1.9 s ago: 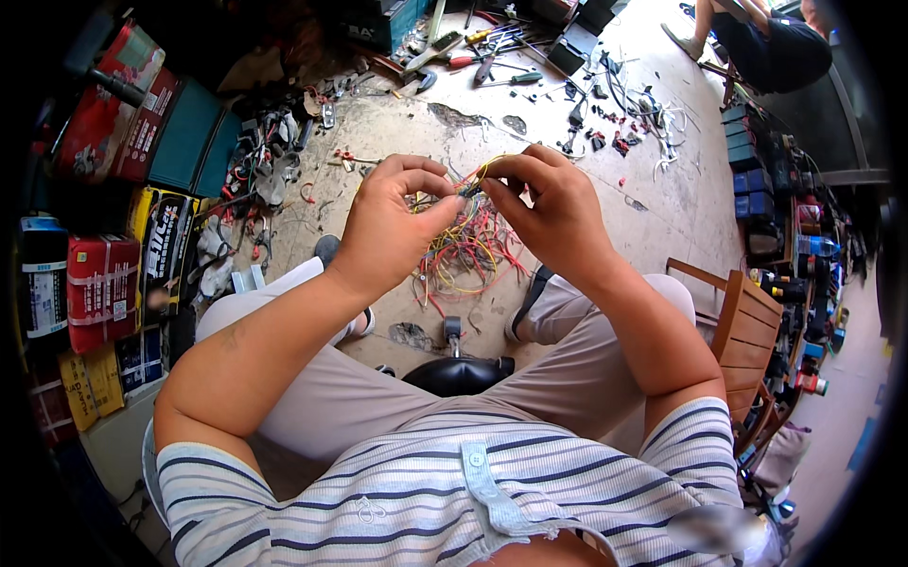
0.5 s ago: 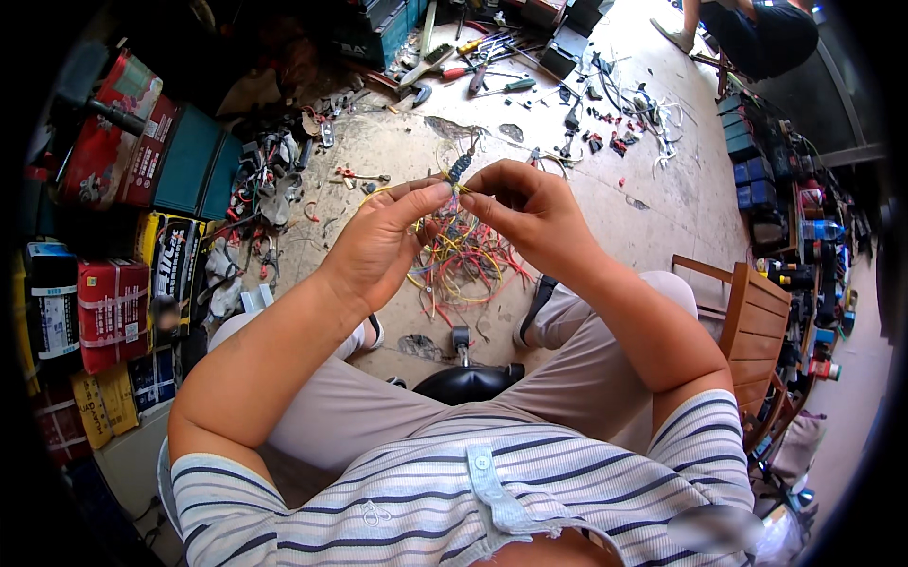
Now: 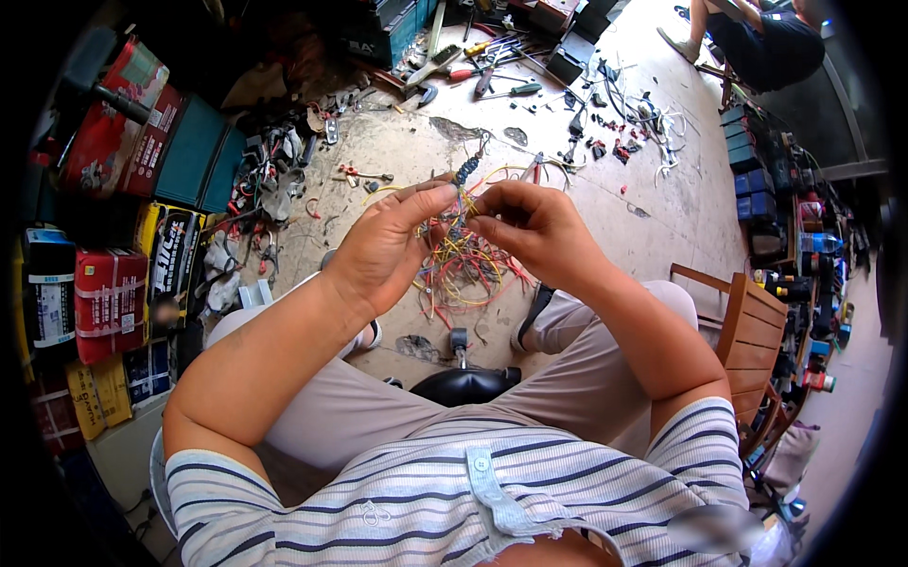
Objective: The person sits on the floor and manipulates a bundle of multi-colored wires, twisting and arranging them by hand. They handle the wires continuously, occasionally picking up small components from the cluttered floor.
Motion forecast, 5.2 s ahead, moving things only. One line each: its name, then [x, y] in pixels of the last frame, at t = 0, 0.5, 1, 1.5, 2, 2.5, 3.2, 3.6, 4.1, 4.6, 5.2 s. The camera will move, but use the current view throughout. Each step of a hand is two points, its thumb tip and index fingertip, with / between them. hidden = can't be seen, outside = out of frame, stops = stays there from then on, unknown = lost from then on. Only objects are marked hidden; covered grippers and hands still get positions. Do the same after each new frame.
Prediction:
blue and yellow twisted wire bundle: [464, 172] [463, 171] [457, 163] [454, 162] [478, 186] [473, 199] [483, 199] [482, 211] [479, 207] [483, 199] [465, 188]
left hand: [441, 191]/[455, 187] [435, 187]/[451, 185] [434, 184]/[443, 173] [431, 181]/[438, 168] [459, 203]/[463, 202] [456, 213]/[458, 210] [459, 213]/[463, 207] [462, 224]/[465, 219] [460, 220]/[461, 219] [467, 222]/[469, 222] [451, 201]/[453, 199]
right hand: [478, 228]/[482, 221] [480, 239]/[485, 234] [483, 240]/[481, 235] [494, 243]/[492, 236] [484, 210]/[463, 184] [475, 218]/[469, 222] [470, 227]/[471, 220] [474, 236]/[472, 233] [477, 228]/[475, 224] [481, 214]/[483, 209] [476, 223]/[474, 224]

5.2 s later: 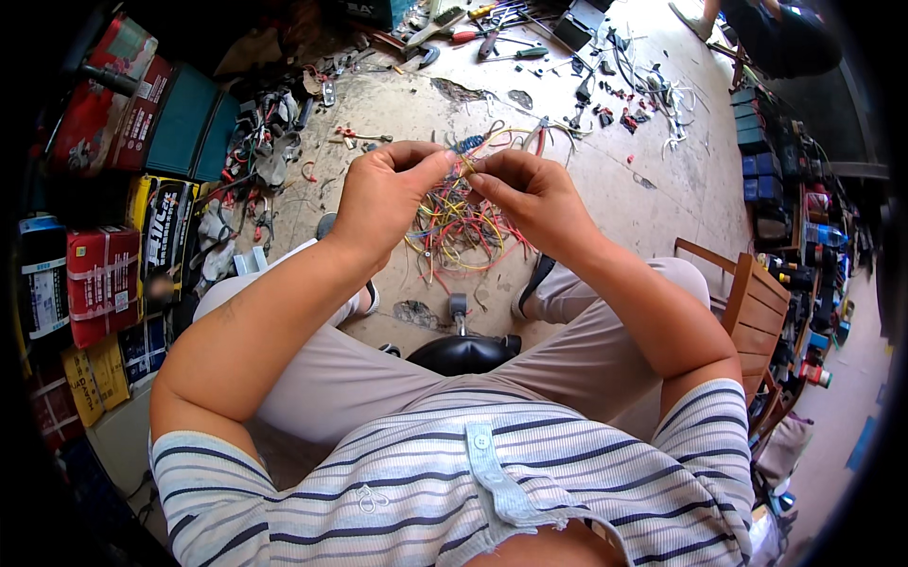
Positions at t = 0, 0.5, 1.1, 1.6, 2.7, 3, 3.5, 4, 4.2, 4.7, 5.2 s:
blue and yellow twisted wire bundle: [467, 145] [456, 140] [493, 181] [509, 222] [508, 229] [508, 220] [495, 181] [485, 154] [482, 168] [443, 131] [437, 120]
left hand: [452, 157]/[454, 155] [442, 151]/[441, 155] [473, 191]/[474, 185] [488, 228]/[490, 224] [490, 235]/[487, 230] [485, 228]/[486, 223] [476, 195]/[477, 187] [467, 168]/[467, 161] [465, 179]/[462, 174] [427, 141]/[426, 142] [421, 132]/[419, 133]
right hand: [478, 182]/[476, 183] [487, 180]/[476, 168] [504, 133]/[504, 133] [458, 170]/[459, 162] [463, 132]/[465, 133] [472, 123]/[475, 129] [457, 157]/[459, 162] [478, 133]/[474, 139] [537, 77]/[525, 81] [598, 63]/[572, 54] [584, 97]/[568, 83]

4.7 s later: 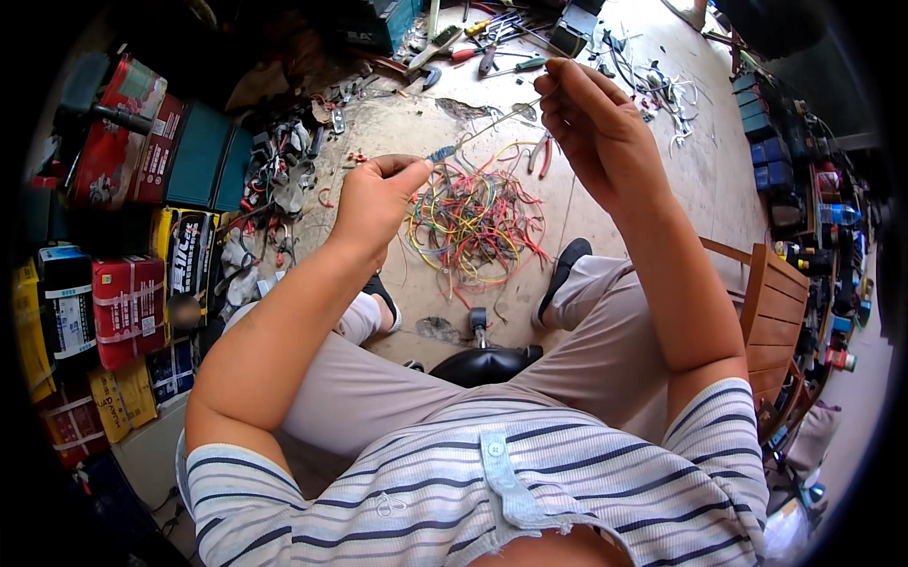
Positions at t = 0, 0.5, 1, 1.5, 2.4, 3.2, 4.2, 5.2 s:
blue and yellow twisted wire bundle: [441, 155] [434, 145] [452, 169] [461, 166] [452, 153] [460, 160] [466, 167] [468, 164]
left hand: [429, 164]/[430, 165] [423, 156]/[422, 157] [440, 179]/[437, 181] [449, 176]/[448, 178] [443, 164]/[446, 166] [451, 172]/[450, 173] unknown
right hand: [577, 73]/[552, 67] [564, 109]/[548, 97] [574, 84]/[554, 83] [559, 78]/[520, 77] [493, 168]/[505, 165] [494, 174]/[512, 175] [485, 178]/[503, 179] [487, 179]/[501, 178]

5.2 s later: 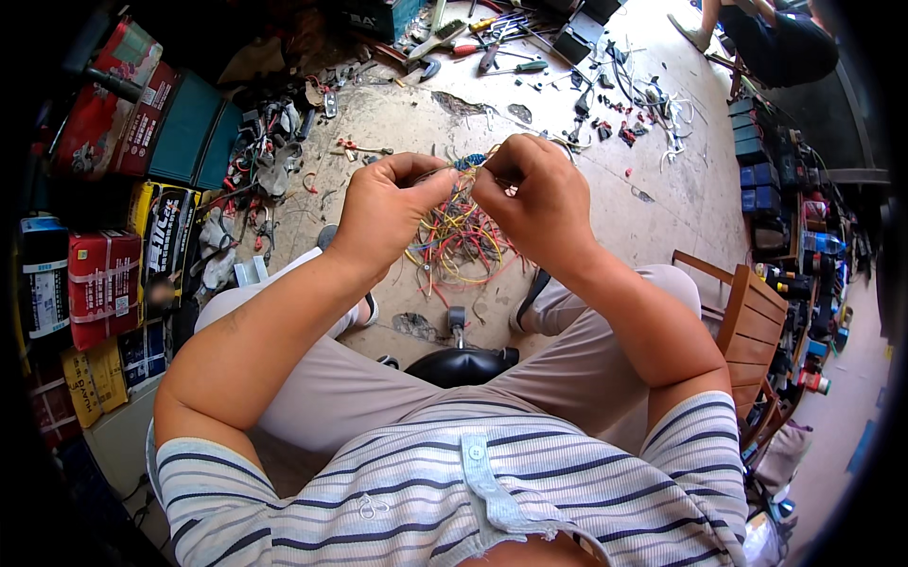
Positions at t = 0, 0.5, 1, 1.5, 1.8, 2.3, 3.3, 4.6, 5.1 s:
blue and yellow twisted wire bundle: [468, 162] [470, 161] [462, 163] [462, 167] [463, 172] [462, 171] [471, 163] [491, 198] [501, 211]
left hand: [455, 175]/[453, 174] [455, 175]/[453, 172] [448, 170]/[444, 170] [451, 173]/[446, 174] [452, 177]/[448, 178] [453, 177]/[452, 181] [455, 176]/[454, 171] [463, 200]/[469, 192] [471, 211]/[477, 202]
right hand: [487, 179]/[501, 180] [484, 181]/[495, 180] [482, 173]/[492, 174] [484, 167]/[490, 175] [485, 168]/[487, 182] [477, 173]/[487, 174] [503, 150]/[507, 142] [512, 165]/[488, 178] [501, 184]/[484, 196]

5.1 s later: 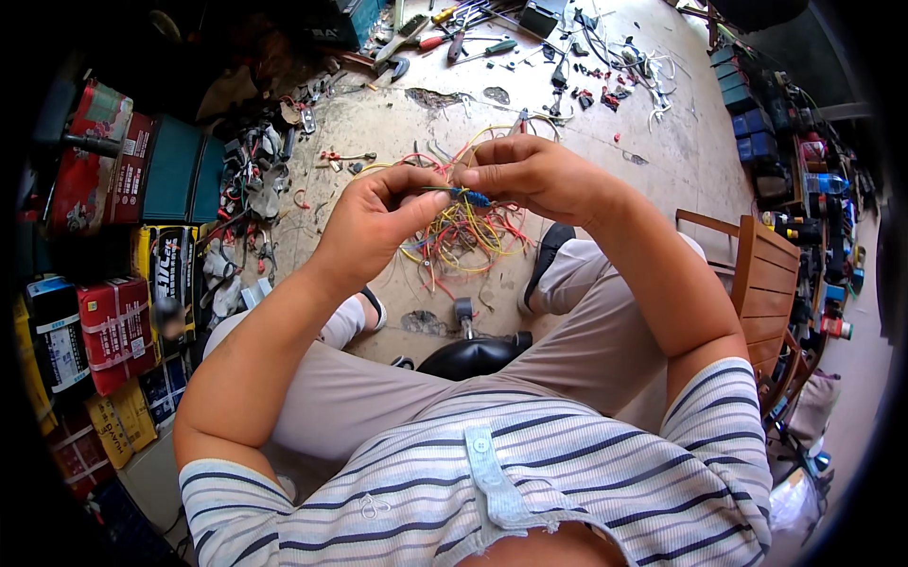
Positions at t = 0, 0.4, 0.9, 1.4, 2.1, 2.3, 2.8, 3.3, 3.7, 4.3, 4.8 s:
blue and yellow twisted wire bundle: [472, 197] [485, 216] [474, 195] [457, 178] [472, 191] [480, 202] [468, 208] [469, 213] [468, 216] [461, 201] [469, 205]
left hand: [441, 203]/[447, 193] [457, 222]/[460, 216] [444, 209]/[449, 211] [430, 188]/[434, 195] [446, 205]/[452, 204] [454, 210]/[456, 203] [444, 214]/[447, 204] [444, 219]/[448, 207] [445, 219]/[449, 211] [436, 202]/[442, 200] [442, 209]/[450, 209]
right hand: [466, 171]/[454, 185] [467, 135]/[470, 149] [478, 131]/[490, 133] [459, 158]/[457, 176] [455, 155]/[462, 166] [462, 141]/[463, 155] [474, 140]/[469, 148] [473, 188]/[467, 180] [461, 188]/[460, 181] [464, 193]/[458, 184] [468, 185]/[463, 177]

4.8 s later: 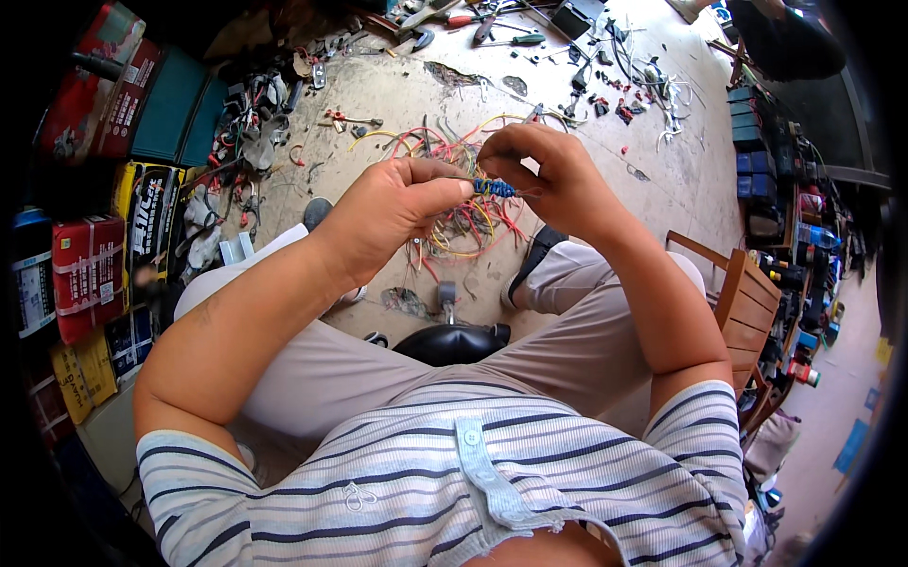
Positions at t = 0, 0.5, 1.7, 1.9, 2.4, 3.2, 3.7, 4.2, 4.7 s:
blue and yellow twisted wire bundle: [492, 187] [471, 146] [497, 119] [504, 132] [486, 109] [469, 123] [473, 115] [465, 111] [436, 99]
left hand: [466, 185]/[473, 188] [446, 153]/[451, 155] [471, 124]/[485, 130] [479, 134]/[497, 134] [469, 141]/[472, 136] [462, 148]/[466, 147] [465, 144]/[471, 144] [468, 145]/[482, 144] [425, 125]/[443, 127]
right hand: [494, 166]/[490, 157] [546, 101]/[548, 89] [519, 117]/[515, 105] [526, 121]/[519, 106] [501, 129]/[486, 127] [492, 166]/[493, 171] [491, 159]/[492, 173] [480, 156]/[485, 168] [461, 166]/[462, 166]

